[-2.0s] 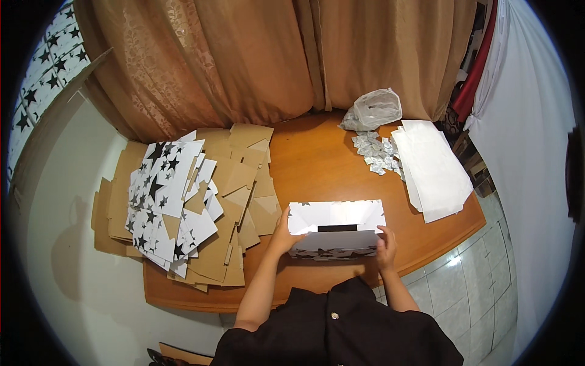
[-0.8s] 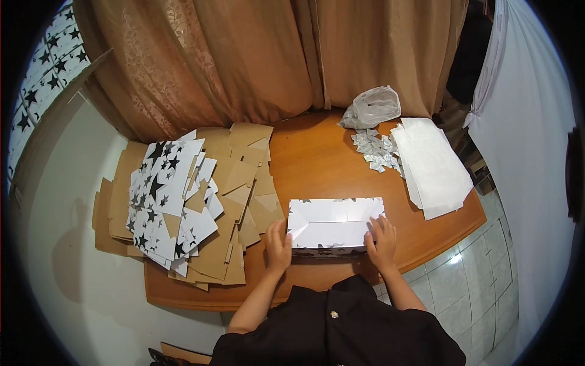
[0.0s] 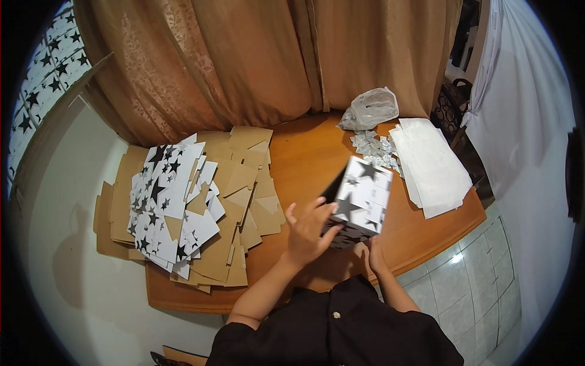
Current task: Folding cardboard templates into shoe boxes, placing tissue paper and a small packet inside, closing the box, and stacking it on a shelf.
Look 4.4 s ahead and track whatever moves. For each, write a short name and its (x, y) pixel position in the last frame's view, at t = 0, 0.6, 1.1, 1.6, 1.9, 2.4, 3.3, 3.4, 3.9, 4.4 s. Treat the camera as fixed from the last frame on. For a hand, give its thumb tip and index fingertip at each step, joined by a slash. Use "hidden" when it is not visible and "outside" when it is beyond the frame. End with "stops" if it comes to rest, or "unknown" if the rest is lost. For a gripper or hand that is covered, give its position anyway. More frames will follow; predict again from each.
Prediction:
star-patterned cardboard shoe box: (356, 203) (366, 213) (353, 226) (355, 225) (344, 216) (342, 216) (341, 216) (341, 216) (342, 212) (342, 210)
left hand: (338, 226)/(326, 204) (363, 250)/(358, 233) (356, 254)/(347, 250) (323, 229)/(321, 213) (321, 224)/(308, 198) (314, 235)/(307, 214) (324, 259)/(326, 251) (324, 257)/(326, 248) (327, 251)/(328, 238) (344, 230)/(346, 222)
right hand: (373, 234)/(362, 228) (416, 232)/(423, 214) (398, 228)/(405, 217) (394, 220)/(396, 210) (383, 200)/(391, 191) (388, 193)/(396, 187) (370, 259)/(373, 252) (371, 254)/(373, 251) (416, 213)/(426, 199) (421, 221)/(423, 219)

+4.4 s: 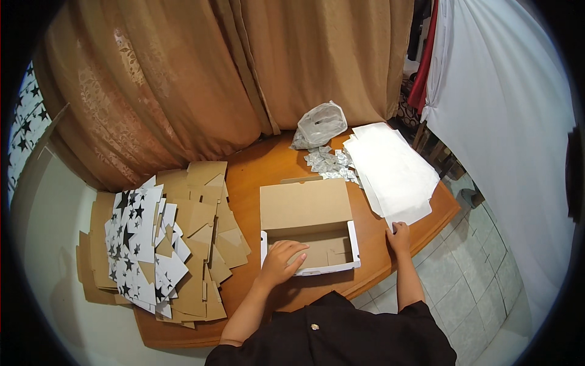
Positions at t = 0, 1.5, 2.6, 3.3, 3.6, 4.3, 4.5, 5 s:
white tissue paper sheet: (394, 176) (299, 240) (309, 241) (316, 249) (311, 248) (306, 248) stops
small silica gel packet: hidden hidden hidden (364, 177) (344, 212) hidden hidden hidden
left hand: (305, 256)/(306, 248) (261, 202)/(255, 198) (318, 265)/(328, 255) (323, 264)/(335, 250) (318, 262)/(334, 258) (307, 250)/(307, 246) (309, 247)/(310, 245) (285, 269)/(287, 263)
right hand: (392, 228)/(393, 225) (339, 249)/(348, 230) (351, 183)/(354, 177) (367, 179)/(365, 179) (351, 213)/(346, 207) (325, 212)/(331, 215) (318, 229)/(322, 225) (338, 256)/(337, 255)

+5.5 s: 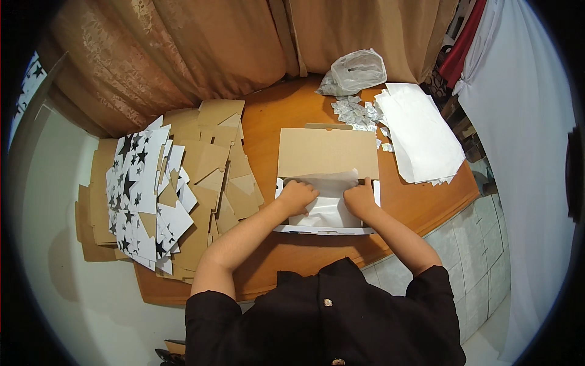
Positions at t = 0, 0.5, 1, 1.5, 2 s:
left hand: (307, 212)/(310, 199) (312, 215)/(315, 211) (307, 226)/(317, 213) (308, 207)/(310, 205) (313, 228)/(319, 220)
right hand: (350, 199)/(353, 202) (348, 185)/(349, 178) (354, 217)/(354, 219) (341, 226)/(334, 214) (329, 212)/(329, 206)

